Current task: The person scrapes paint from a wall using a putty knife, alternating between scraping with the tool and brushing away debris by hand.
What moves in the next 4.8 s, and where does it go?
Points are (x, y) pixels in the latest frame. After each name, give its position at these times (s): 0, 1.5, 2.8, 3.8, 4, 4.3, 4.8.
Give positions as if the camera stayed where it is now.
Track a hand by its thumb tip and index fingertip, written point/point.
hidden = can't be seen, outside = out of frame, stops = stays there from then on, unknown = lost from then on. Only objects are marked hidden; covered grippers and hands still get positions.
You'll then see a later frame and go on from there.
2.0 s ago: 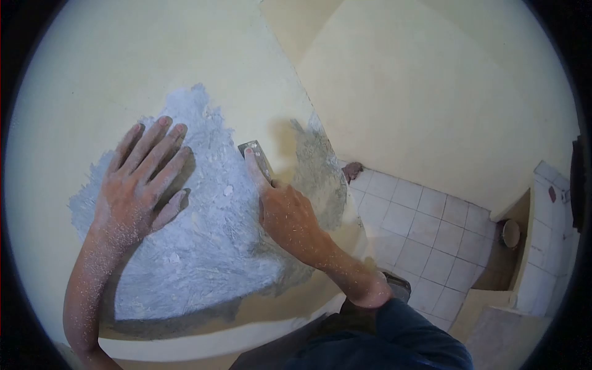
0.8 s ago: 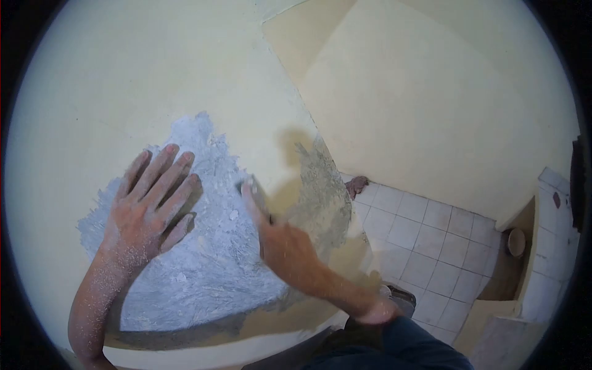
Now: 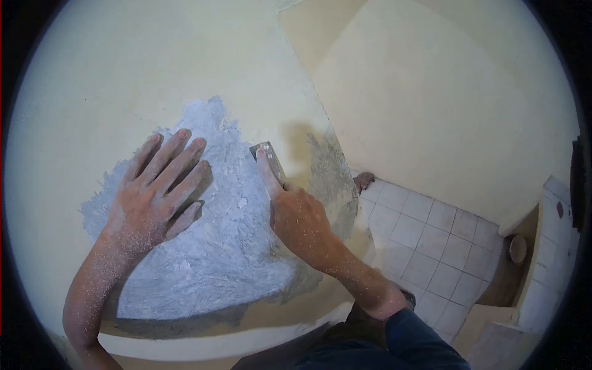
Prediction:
metal putty knife: (275, 169) (279, 164) (395, 207) (402, 241) (400, 246) (404, 248) (367, 249)
left hand: (189, 208)/(199, 165) (188, 200)/(195, 167) (334, 227)/(348, 191) (245, 133)/(246, 120) (246, 134)/(250, 123) (248, 137)/(251, 128) (227, 181)/(221, 170)
right hand: (280, 203)/(269, 155) (284, 192)/(271, 146) (396, 217)/(389, 196) (399, 249)/(399, 229) (398, 255)/(399, 235) (402, 257)/(402, 240) (367, 257)/(364, 230)

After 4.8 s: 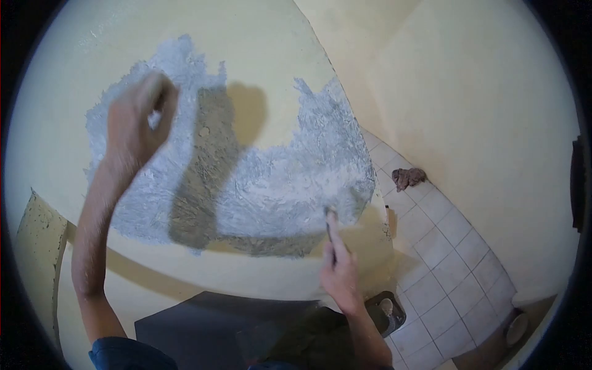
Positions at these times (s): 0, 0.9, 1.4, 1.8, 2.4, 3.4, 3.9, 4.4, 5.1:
metal putty knife: (330, 237) (264, 170) (262, 176) (260, 162) (257, 175) (252, 161) (249, 170) (348, 191) (324, 230)
left hand: (168, 105)/(163, 94) (142, 94)/(140, 90) (150, 87)/(138, 96) (154, 94)/(137, 99) (158, 92)/(140, 97) (158, 85)/(146, 95) (160, 82)/(151, 88) (155, 81)/(145, 87) (140, 106)/(142, 96)
right hand: (328, 246)/(336, 213) (261, 198)/(259, 154) (259, 204)/(258, 160) (257, 190)/(257, 145) (256, 205)/(252, 160) (251, 190)/(250, 143) (245, 191)/(247, 145) (342, 211)/(354, 179) (322, 241)/(324, 214)

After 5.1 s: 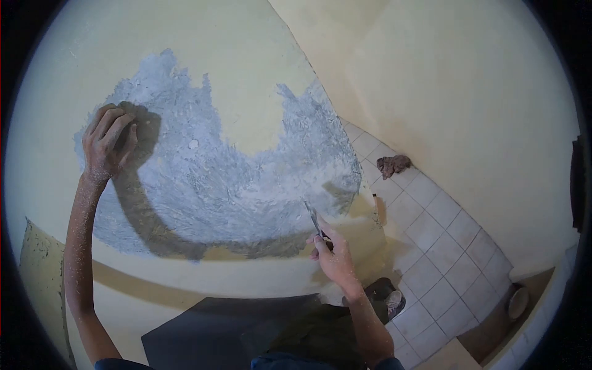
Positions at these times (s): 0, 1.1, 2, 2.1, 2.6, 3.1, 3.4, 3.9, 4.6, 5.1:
metal putty knife: (317, 227) (265, 182) (241, 164) (241, 164) (242, 166) (237, 161) (235, 170) (239, 169) (243, 147) (241, 141)
left hand: (128, 125)/(129, 115) (135, 104)/(119, 121) (140, 130)/(127, 128) (139, 132)/(126, 129) (136, 132)/(120, 135) (140, 130)/(123, 133) (138, 127)/(120, 131) (138, 125)/(119, 129) stops
right hand: (316, 237)/(316, 211) (260, 200)/(259, 162) (240, 194)/(232, 152) (239, 191)/(230, 147) (240, 190)/(234, 145) (234, 188)/(229, 143) (233, 188)/(230, 146) (235, 188)/(233, 145) (240, 178)/(235, 135) (237, 173)/(233, 128)

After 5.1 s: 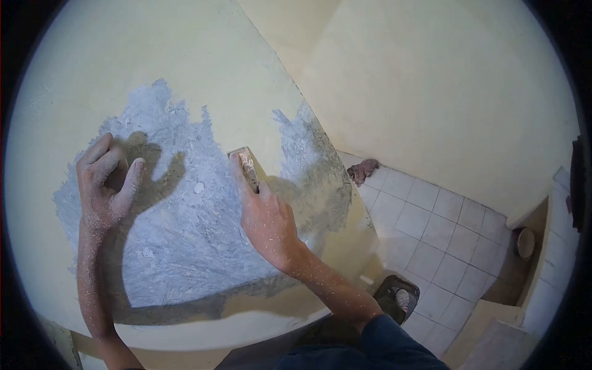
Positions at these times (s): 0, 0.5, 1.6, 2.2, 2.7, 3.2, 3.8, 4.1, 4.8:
metal putty knife: (250, 174) (246, 172) (245, 169) (239, 167) (238, 166) (236, 140) (231, 142) (224, 154) (216, 149)
left hand: (138, 166)/(113, 178) (139, 166)/(114, 176) (139, 161)/(113, 172) (137, 156)/(113, 169) (137, 156)/(113, 172) (140, 157)/(119, 171) (145, 154)/(121, 169) stops
right hand: (253, 208)/(239, 162) (250, 208)/(238, 160) (249, 195)/(236, 146) (241, 192)/(227, 141) (241, 184)/(228, 137) (241, 167)/(227, 118) (233, 162)/(217, 112) (226, 175)/(207, 127) (222, 168)/(202, 115)

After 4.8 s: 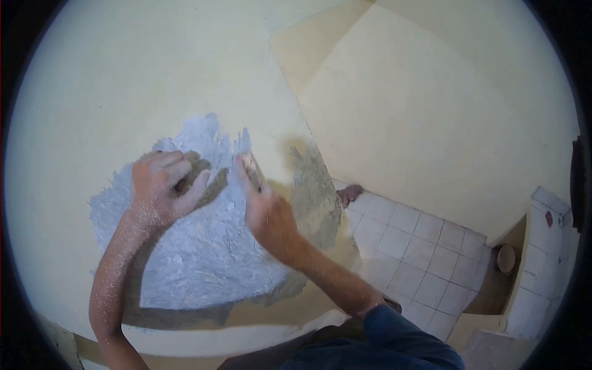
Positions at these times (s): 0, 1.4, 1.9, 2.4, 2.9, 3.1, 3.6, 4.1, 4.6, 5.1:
metal putty knife: (254, 177) (260, 155) (260, 155) (259, 156) (263, 150) (263, 146) (259, 140) (255, 132) (252, 142) (255, 151)
left hand: (204, 175)/(181, 186) (204, 171)/(193, 171) (212, 163)/(196, 171) (211, 160)/(197, 165) (215, 148)/(193, 166) (215, 148)/(193, 168) (217, 145)/(194, 171) (260, 175)/(235, 206) (271, 206)/(256, 238) (257, 195)/(247, 218)
right hand: (256, 191)/(246, 149) (261, 181)/(251, 140) (261, 177)/(249, 137) (262, 174)/(243, 135) (265, 167)/(249, 127) (268, 166)/(250, 126) (267, 168)/(246, 126) (260, 164)/(241, 120) (261, 168)/(237, 129) (269, 179)/(239, 144)

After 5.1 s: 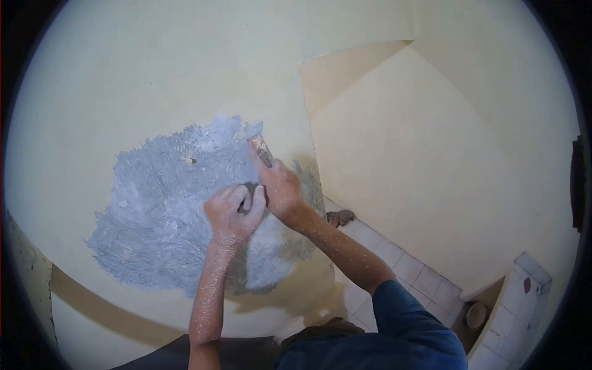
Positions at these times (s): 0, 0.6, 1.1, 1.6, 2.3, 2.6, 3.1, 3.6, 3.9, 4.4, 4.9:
metal putty knife: (265, 156) (256, 151) (260, 148) (266, 148) (264, 125) (262, 131) (261, 108) (356, 182) (349, 200) (311, 201) (267, 162)
left hand: (256, 191)/(244, 206) (215, 143)/(210, 137) (216, 147)/(207, 149) (218, 146)/(209, 148) (219, 145)/(209, 149) (219, 144)/(209, 149) (221, 138)/(212, 138) (325, 187)/(323, 180) (341, 171)/(336, 177) (309, 192)/(308, 206) (256, 140)/(259, 166)
right hand: (269, 181)/(253, 147) (258, 174)/(244, 138) (261, 165)/(250, 130) (268, 164)/(257, 129) (267, 150)/(256, 111) (263, 151)/(254, 113) (262, 131)/(251, 98) (354, 191)/(372, 160) (346, 209)/(366, 184) (319, 225)/(320, 202) (279, 192)/(276, 171)

